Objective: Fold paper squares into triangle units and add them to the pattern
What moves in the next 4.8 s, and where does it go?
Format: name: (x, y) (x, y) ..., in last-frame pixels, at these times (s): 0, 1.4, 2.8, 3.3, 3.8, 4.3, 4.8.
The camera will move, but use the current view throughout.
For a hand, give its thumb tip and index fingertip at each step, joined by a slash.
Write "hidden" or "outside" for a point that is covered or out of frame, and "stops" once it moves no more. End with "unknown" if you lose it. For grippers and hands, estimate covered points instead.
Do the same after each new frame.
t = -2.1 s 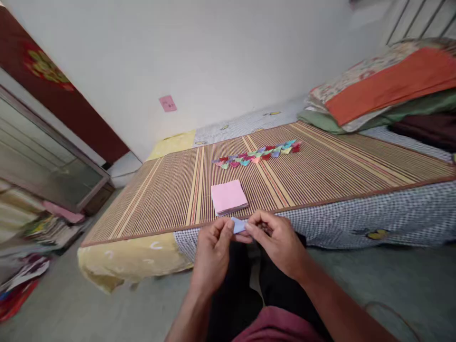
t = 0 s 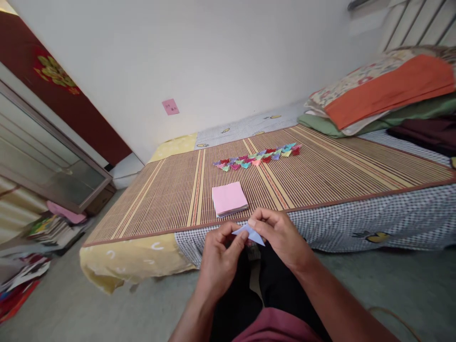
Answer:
light blue folded paper: (249, 233) (237, 223) (252, 229) (242, 222) (240, 226) (243, 225) (247, 227)
left hand: (251, 229)/(251, 241) (241, 219)/(239, 235) (250, 225)/(249, 238) (237, 218)/(235, 233) (242, 220)/(239, 234) (244, 221)/(248, 221) (244, 221)/(250, 224)
right hand: (246, 220)/(253, 232) (244, 226)/(247, 240) (252, 217)/(254, 228) (245, 226)/(251, 235) (245, 226)/(251, 236) (246, 228)/(241, 222) (254, 229)/(242, 223)

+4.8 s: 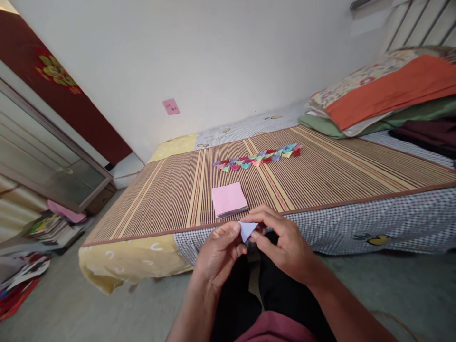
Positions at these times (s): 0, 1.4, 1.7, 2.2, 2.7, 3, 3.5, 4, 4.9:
light blue folded paper: (247, 230) (234, 226) (239, 224) (239, 228) (237, 227) (239, 229) (244, 229) (241, 225) (237, 224)
left hand: (244, 224)/(250, 227) (233, 217)/(234, 202) (238, 220)/(237, 224) (236, 221)/(236, 230) (235, 221)/(235, 230) (238, 222)/(236, 231) (241, 222)/(234, 222) (243, 230)/(239, 219) (234, 226)/(236, 232)
right hand: (254, 232)/(241, 226) (240, 228)/(244, 241) (246, 226)/(253, 240) (246, 229)/(250, 242) (252, 221)/(251, 238) (244, 231)/(253, 245) (249, 220)/(254, 233) (248, 222)/(248, 221) (245, 226)/(245, 234)

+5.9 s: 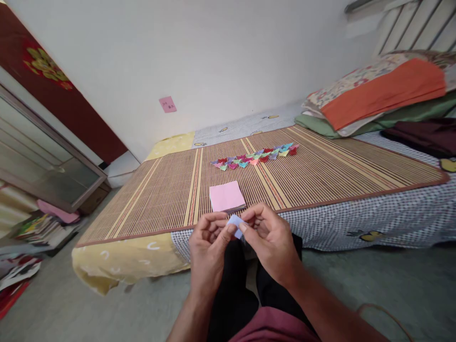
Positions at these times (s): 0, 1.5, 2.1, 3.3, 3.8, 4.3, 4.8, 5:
left hand: (232, 222)/(222, 217) (241, 227)/(239, 238) (236, 221)/(234, 228) (237, 220)/(239, 224) (241, 221)/(246, 226) (239, 219)/(241, 218) (236, 219)/(247, 220) (242, 222)/(249, 218)
right hand: (239, 223)/(242, 224) (242, 227)/(249, 240) (236, 236)/(243, 237) (250, 222)/(248, 229) (253, 233)/(241, 231) (246, 227)/(239, 227) (246, 221)/(246, 230) (246, 220)/(246, 229)

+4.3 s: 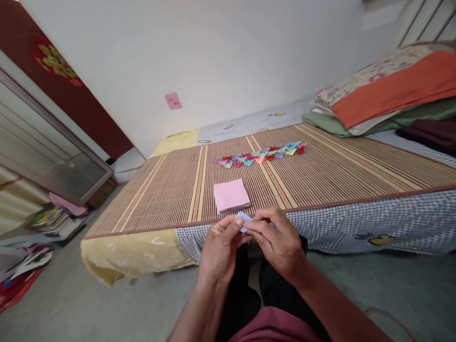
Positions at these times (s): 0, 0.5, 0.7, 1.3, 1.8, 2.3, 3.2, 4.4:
light blue folded paper: (244, 220) (244, 219) (242, 219) (242, 216) (241, 216) stops
left hand: (245, 217)/(247, 217) (242, 217)/(253, 218) (248, 220)/(255, 217) (248, 218)/(253, 213) (245, 216)/(249, 214) (239, 214)/(242, 213) (236, 216)/(244, 213) (240, 217)/(245, 216)
right hand: (252, 225)/(245, 225) (252, 219)/(252, 228) (252, 218)/(252, 227) (249, 215)/(249, 223) (247, 216)/(253, 225) (248, 218)/(246, 223) (240, 218)/(241, 223) (245, 215)/(248, 225)

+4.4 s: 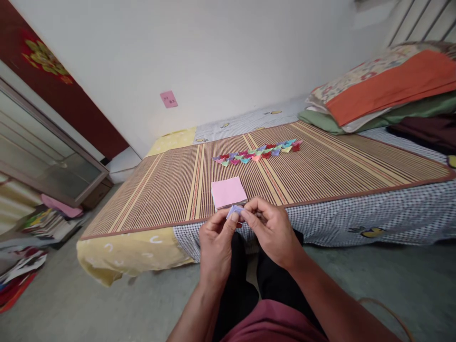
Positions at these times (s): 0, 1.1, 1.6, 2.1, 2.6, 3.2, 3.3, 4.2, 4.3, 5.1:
light blue folded paper: (235, 212) (237, 217) (236, 215) (237, 219) (240, 224) (243, 226) (244, 226) (243, 226) (243, 226) (239, 224)
left hand: (237, 213)/(242, 212) (234, 213)/(237, 210) (234, 216)/(230, 211) (241, 217)/(237, 215) (241, 216)/(241, 222) (244, 223)/(246, 228) (244, 223)/(246, 228) (244, 223)/(248, 224) (245, 225)/(247, 225) (248, 222)/(239, 222)
right hand: (242, 211)/(244, 221) (242, 215)/(239, 216) (241, 215)/(241, 215) (240, 218)/(241, 224) (247, 217)/(244, 222) (250, 215)/(249, 225) (252, 215)/(250, 224) (255, 220)/(250, 225) (254, 221)/(249, 223) (252, 222)/(248, 229)

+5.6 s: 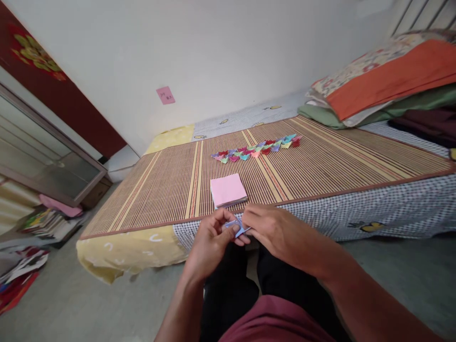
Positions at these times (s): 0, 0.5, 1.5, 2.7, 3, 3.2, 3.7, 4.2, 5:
light blue folded paper: (237, 227) (238, 225) (248, 220) (257, 236) (250, 227) (249, 225) (244, 224) (245, 216) (249, 208)
right hand: (248, 227)/(248, 237) (248, 226)/(251, 239) (255, 205)/(253, 213) (252, 217)/(255, 220) (257, 219)/(256, 225) (254, 220)/(252, 227) (251, 215)/(248, 224) (261, 211)/(258, 219) (258, 211)/(250, 207)

